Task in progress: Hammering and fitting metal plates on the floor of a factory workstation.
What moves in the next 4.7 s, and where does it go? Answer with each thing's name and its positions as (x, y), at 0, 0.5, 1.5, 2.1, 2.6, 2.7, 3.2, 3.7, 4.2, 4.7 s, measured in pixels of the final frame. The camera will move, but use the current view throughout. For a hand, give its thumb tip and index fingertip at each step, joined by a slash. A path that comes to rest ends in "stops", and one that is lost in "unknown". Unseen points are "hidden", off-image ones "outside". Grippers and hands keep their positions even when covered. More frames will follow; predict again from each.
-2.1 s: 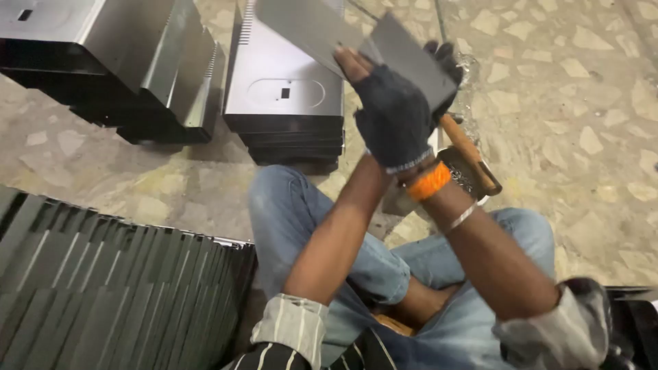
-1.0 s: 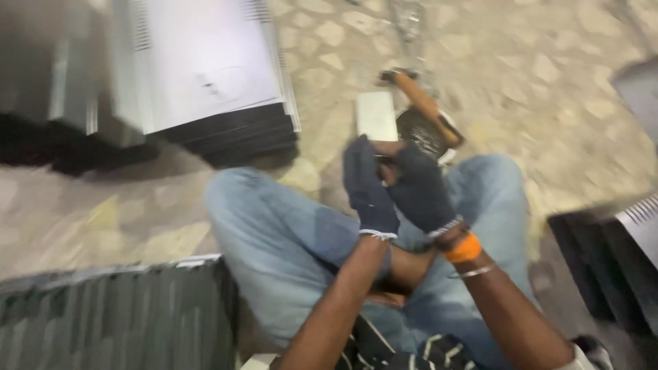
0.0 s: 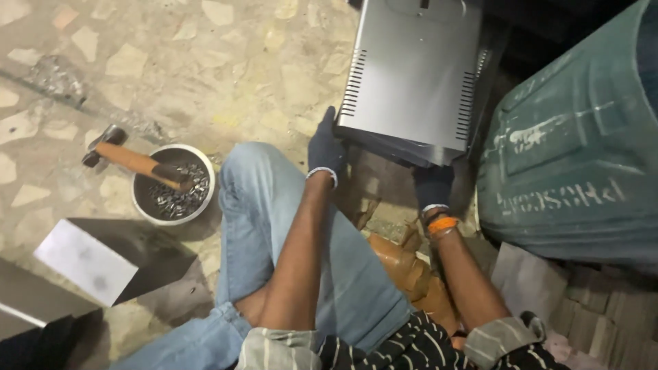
stack of nested metal cover plates: (406, 108) (368, 105) (255, 74) (250, 96) stops
silver vented metal cover plate: (413, 70) (367, 68) (218, 49) (178, 117) (56, 257) outside outside outside outside outside
left hand: (343, 138)/(327, 107) (304, 120)/(299, 108) (275, 135)/(261, 131) (239, 133)/(244, 130) (151, 240)/(159, 218) (132, 246)/(150, 230) outside outside outside outside
right hand: (418, 171)/(423, 175) (387, 164)/(395, 164) (316, 145)/(324, 135) (325, 142)/(331, 147) (225, 162)/(208, 147) (181, 175)/(185, 124) (0, 257)/outside outside (134, 253)/(123, 249) (160, 221)/(148, 208)

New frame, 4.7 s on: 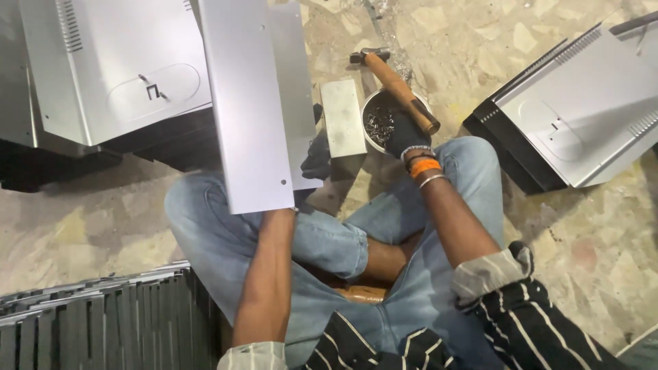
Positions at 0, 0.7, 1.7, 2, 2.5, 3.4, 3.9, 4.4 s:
silver vented metal cover plate: (257, 103) (262, 96) (260, 91) (261, 93) (270, 92) (270, 92) (330, 80) (342, 86)
small metal screw: hidden hidden (361, 139) (342, 143) (339, 140) (339, 140) hidden hidden
small metal screw: hidden hidden hidden hidden (356, 121) (348, 108) hidden hidden
left hand: (277, 121)/(304, 104) (293, 131)/(319, 114) (301, 130)/(310, 137) (301, 130)/(311, 137) (301, 133)/(313, 140) (306, 134)/(316, 140) (277, 116)/(295, 107) (297, 118)/(293, 94)
right hand: (386, 132)/(388, 117) (384, 127)/(386, 126) (372, 134)/(367, 127) (346, 142)/(348, 137) (360, 126)/(364, 122) (354, 114)/(351, 102) (436, 94)/(417, 89) (396, 154)/(411, 106)

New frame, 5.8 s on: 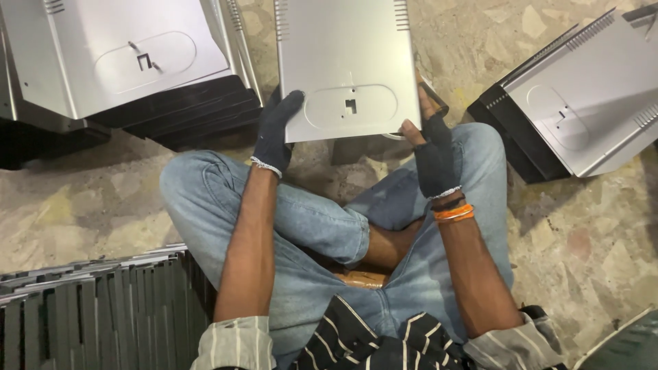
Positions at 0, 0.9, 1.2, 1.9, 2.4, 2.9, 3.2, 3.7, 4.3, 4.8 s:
hammer with wooden handle: (432, 95) (432, 95) (432, 95) (432, 95) (432, 95) (420, 80) (418, 68) (462, 94) (400, 116) (402, 110)
right hand: (405, 126)/(421, 89) (405, 122)/(415, 84) (406, 121)/(414, 84) (408, 123)/(418, 87) (408, 122)/(419, 86) (414, 75)/(429, 71) (422, 84)/(429, 88) (431, 116)/(439, 98) (392, 153)/(410, 130) (393, 152)/(413, 128)

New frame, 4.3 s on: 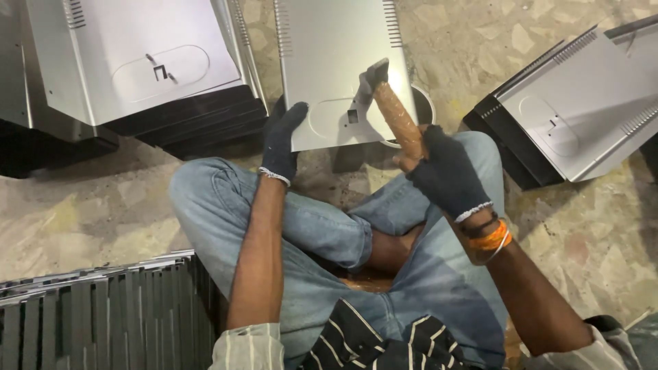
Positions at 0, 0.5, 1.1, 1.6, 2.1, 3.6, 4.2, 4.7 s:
silver vented metal cover plate: (344, 70) (344, 72) (347, 71) (348, 71) (347, 72) (343, 83) (346, 81) (340, 86)
hammer with wooden handle: (403, 125) (405, 119) (401, 124) (389, 149) (457, 111) (460, 98) (449, 103) (411, 125)
right hand: (396, 161)/(412, 139) (396, 159)/(415, 136) (395, 154)/(414, 137) (388, 181)/(406, 165) (416, 162)/(428, 134) (438, 130)/(470, 128) (426, 124)/(452, 121) (404, 160)/(419, 158)

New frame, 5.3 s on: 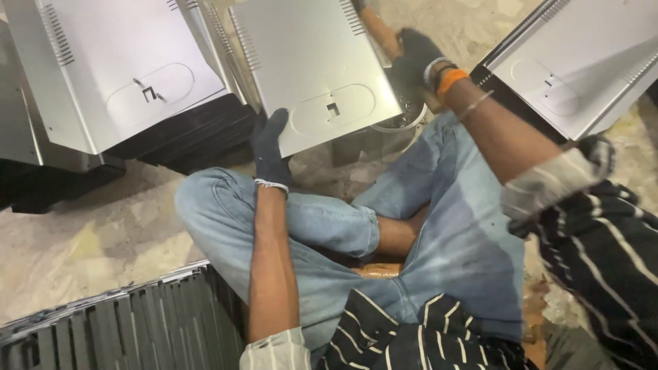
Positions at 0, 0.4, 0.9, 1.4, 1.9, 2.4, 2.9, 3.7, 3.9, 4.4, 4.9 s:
silver vented metal cover plate: (311, 67) (318, 69) (319, 45) (120, 25) (121, 47) stops
hammer with wooden handle: (389, 41) (401, 76) (385, 66) (368, 56) stops
left hand: (283, 113)/(279, 98) (286, 115)/(282, 101) (270, 101)/(261, 75) outside/(18, 44) (32, 72)/(20, 66) (113, 93)/(94, 83) (312, 141)/(312, 117) (314, 135)/(310, 113) (315, 135)/(310, 114) (314, 136)/(310, 115) (308, 131)/(307, 107)
right hand: (389, 61)/(402, 46) (400, 74)/(405, 69) (380, 91)/(381, 61) outside (172, 45)/(180, 13) (302, 27)/(306, 15) (371, 116)/(374, 104) (364, 102)/(364, 99) (364, 98)/(365, 96) (377, 81)/(375, 86) (333, 114)/(338, 111)

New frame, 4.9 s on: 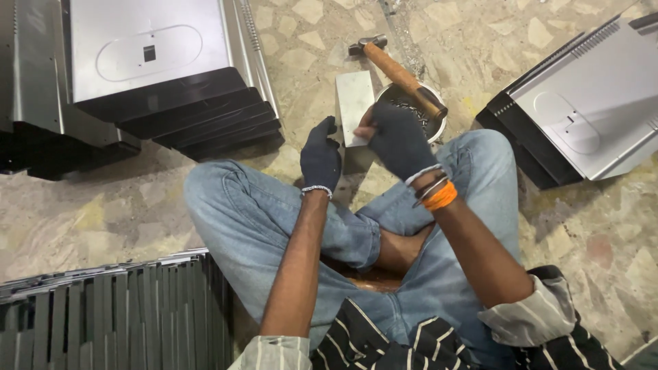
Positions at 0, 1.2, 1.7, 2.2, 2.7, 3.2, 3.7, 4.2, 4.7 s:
silver vented metal cover plate: (588, 100) (588, 100) (588, 100) (588, 100) (588, 100) (647, 98) outside (503, 88) (376, 102)
small metal screw: hidden (382, 116) (372, 108) (363, 102) (365, 104) (365, 104) (365, 104) hidden hidden
left hand: (328, 143)/(331, 119) (332, 139)/(330, 119) (332, 139)/(329, 118) (332, 139)/(328, 118) (330, 136)/(328, 116) (414, 108)/(424, 89) (504, 112)/(487, 85) (371, 55)/(378, 36) (317, 109)/(312, 86)
right hand: (358, 132)/(364, 129) (386, 119)/(388, 113) (373, 111)/(377, 105) (367, 104)/(365, 101) (376, 109)/(370, 100) (532, 68)/(586, 60) (603, 42)/(620, 31) (641, 86)/(617, 47) (426, 138)/(439, 93)

